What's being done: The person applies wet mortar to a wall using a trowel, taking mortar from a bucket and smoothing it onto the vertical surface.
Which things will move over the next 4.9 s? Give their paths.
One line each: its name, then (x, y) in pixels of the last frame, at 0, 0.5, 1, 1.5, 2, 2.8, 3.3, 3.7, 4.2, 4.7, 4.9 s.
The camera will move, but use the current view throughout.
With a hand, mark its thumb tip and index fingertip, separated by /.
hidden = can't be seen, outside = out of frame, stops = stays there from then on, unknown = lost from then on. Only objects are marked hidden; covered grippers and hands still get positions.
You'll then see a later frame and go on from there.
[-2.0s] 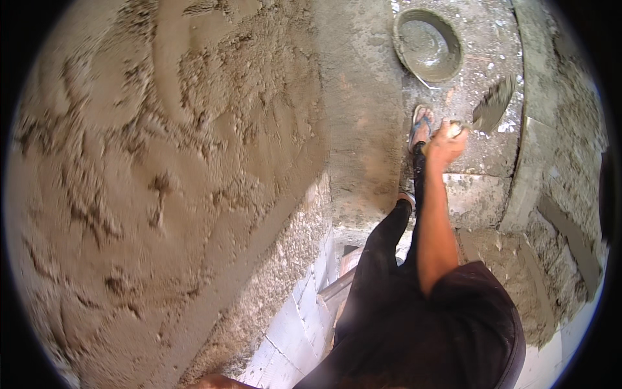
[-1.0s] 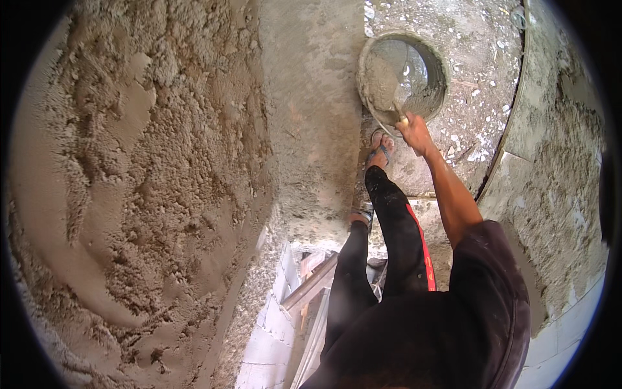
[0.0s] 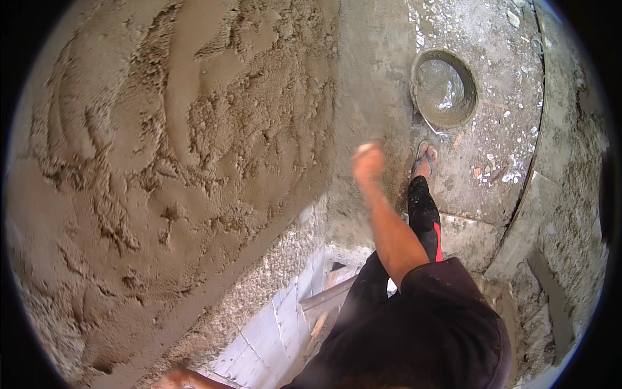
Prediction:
wooden-handled trowel: (365, 144) (357, 103) (292, 82) (372, 246) (262, 252) (224, 225) (276, 276) (569, 216) (517, 147) (511, 165) (513, 172)
left hand: (157, 382)/outside (162, 347)/(143, 361) (164, 369)/(151, 381) (164, 386)/outside (170, 387)/outside (172, 387)/outside (170, 385)/(153, 386) (307, 295)/(292, 278) (430, 217)/(410, 210) (433, 140)/(423, 153) (416, 130)/(410, 139)
right hand: (361, 150)/(369, 151) (348, 114)/(350, 116) (280, 110)/(285, 109) (364, 274)/(362, 263) (270, 281)/(278, 271) (233, 242)/(244, 241) (301, 297)/(317, 283) (526, 254)/(538, 242) (527, 184)/(526, 171) (511, 204)/(516, 193) (510, 209)/(516, 205)

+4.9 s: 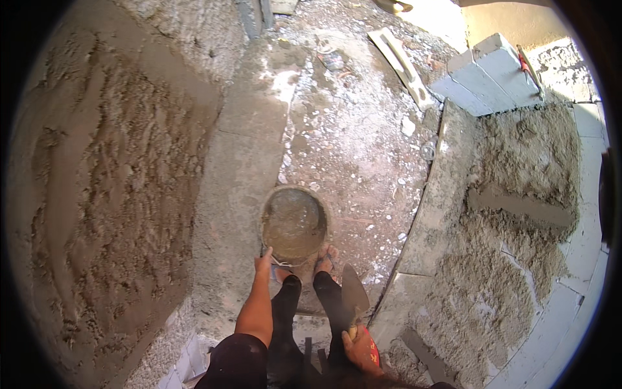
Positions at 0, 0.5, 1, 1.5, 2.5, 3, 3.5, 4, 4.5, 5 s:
wooden-handled trowel: (355, 302) (353, 301) (343, 285) (288, 341) (335, 373) outside hidden hidden hidden (116, 19)
mortar-coated bucket: (294, 224) (314, 206) (308, 350) outside outside outside outside outside (217, 374) (199, 366)
left hand: (272, 248)/(267, 252) (294, 225)/(289, 234) (291, 334)/(282, 335) outside/(283, 385) outside outside (204, 388)/(221, 383) outside outside/(252, 387) (219, 388)/(246, 387)
right hand: (345, 335)/(355, 329) (337, 330)/(346, 325) (389, 312)/(388, 297) (329, 344)/(331, 333) (374, 379)/(370, 371) outside unknown

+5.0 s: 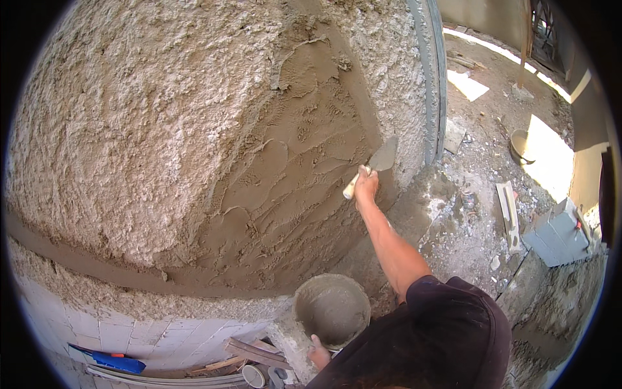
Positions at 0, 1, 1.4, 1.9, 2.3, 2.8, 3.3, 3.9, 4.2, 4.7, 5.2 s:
wooden-handled trowel: (377, 162) (456, 112) (356, 116) (274, 11) (341, 107) (354, 291) (345, 339) (353, 336) (389, 290) (295, 87) (334, 313)
mortar-coated bucket: (331, 310) (332, 309) (332, 308) (329, 310) (338, 303) (344, 315) (327, 325) (339, 328) (329, 327) (308, 331) (318, 329)
left hand: (314, 334)/(322, 346) (313, 330)/(320, 343) (312, 332)/(320, 346) (310, 333)/(318, 346) (314, 320)/(319, 334) (324, 311)/(320, 317) (313, 316)/(312, 321) (312, 332)/(315, 336) (302, 336)/(308, 339) (290, 342)/(293, 350) (296, 339)/(300, 348)
right hand: (363, 166)/(364, 169) (378, 87)/(397, 84) (329, 116)/(332, 116) (244, 14)/(244, 18) (327, 124)/(341, 112) (371, 307)/(375, 301) (355, 353)/(355, 349) (365, 358)/(364, 357) (363, 324)/(367, 306) (271, 127)/(284, 120) (362, 327)/(365, 322)

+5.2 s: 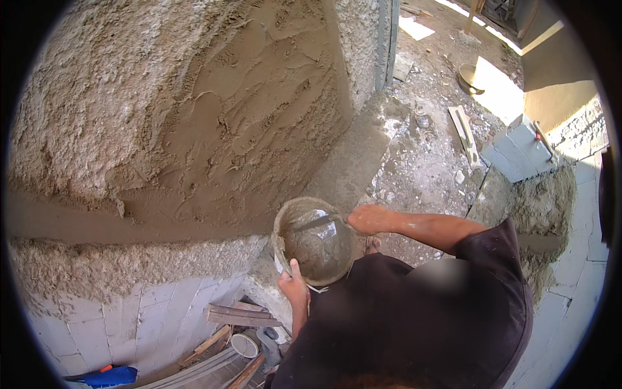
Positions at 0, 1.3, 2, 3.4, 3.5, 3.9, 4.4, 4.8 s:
wooden-handled trowel: (326, 221) (403, 42) (305, 250) (273, 207) (270, 161) (269, 24) (310, 259) (323, 245)
mortar-coated bucket: (314, 242) (292, 269) (293, 267) (292, 268) (285, 268) (273, 277) (295, 271) (316, 275)
left hand: (292, 260)/(299, 272) (276, 291)/(285, 298) (275, 287)/(283, 296) (281, 292)/(280, 294) (275, 293)/(274, 294) (264, 298)/(263, 294) (284, 295)/(283, 295) (302, 300)/(298, 297)
right hand: (361, 230)/(362, 225) (322, 37)/(338, 32) (338, 255)/(337, 248) (292, 256)/(289, 249) (260, 219)/(259, 204) (227, 47)/(239, 46) (340, 270)/(340, 261) (346, 263)/(348, 258)

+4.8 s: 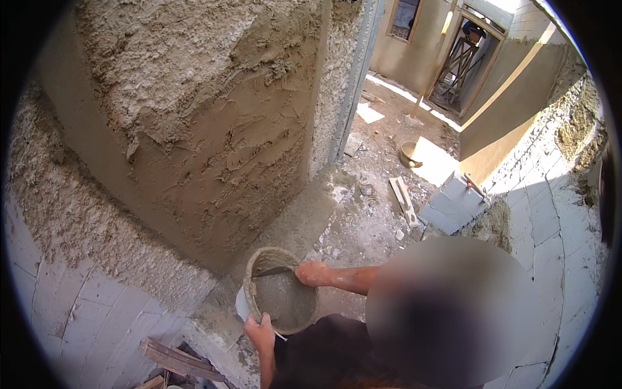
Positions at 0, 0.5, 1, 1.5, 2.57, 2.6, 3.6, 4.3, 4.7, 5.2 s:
wooden-handled trowel: (283, 270) (288, 320) (280, 179) (224, 88) (294, 303) (293, 303) (356, 75) (275, 293) (276, 270) (290, 323)
mortar-coated bucket: (280, 291) (269, 299) (249, 300) (236, 301) (281, 297) (280, 296) (245, 304) (262, 295) (278, 293) (276, 300)
left hand: (266, 317)/(261, 315) (250, 319)/(251, 321) (232, 321)/(233, 324) (223, 319)/(226, 321) (266, 316)/(264, 320) (267, 317)/(265, 321) (226, 322)/(228, 328) (245, 310)/(247, 319) (265, 308)/(263, 317) (263, 321)/(263, 333)
right hand: (306, 288)/(306, 285) (310, 326)/(311, 325) (287, 229)/(278, 222) (209, 117)/(220, 112) (314, 313)/(315, 309) (315, 316)/(316, 313) (307, 68)/(316, 70) (297, 297)/(295, 293) (299, 280)/(298, 276) (309, 329)/(310, 327)

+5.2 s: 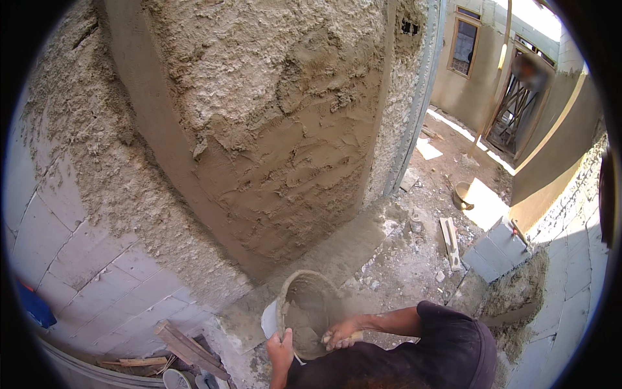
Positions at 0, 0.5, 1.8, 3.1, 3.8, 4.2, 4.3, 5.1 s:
wooden-handled trowel: (314, 338) (303, 282) (295, 297) (305, 329) (284, 213) (378, 169) (366, 167) (249, 148)
mortar-coated bucket: (307, 314) (282, 316) (300, 310) (294, 297) (252, 300) (229, 317) (227, 322) (245, 307)
left hand: (289, 330)/(285, 341) (261, 330)/(261, 338) (280, 297)/(270, 300) (265, 296)/(263, 299) (221, 300)/(222, 307) (201, 323)/(202, 332) (200, 329)/(201, 335) (218, 321)/(223, 330)
right hand: (331, 349)/(332, 347) (323, 308)/(322, 313) (312, 313)/(311, 310) (328, 342)/(332, 341) (293, 254)/(285, 253) (328, 153)/(342, 153) (319, 143)/(329, 147) (262, 167)/(271, 165)

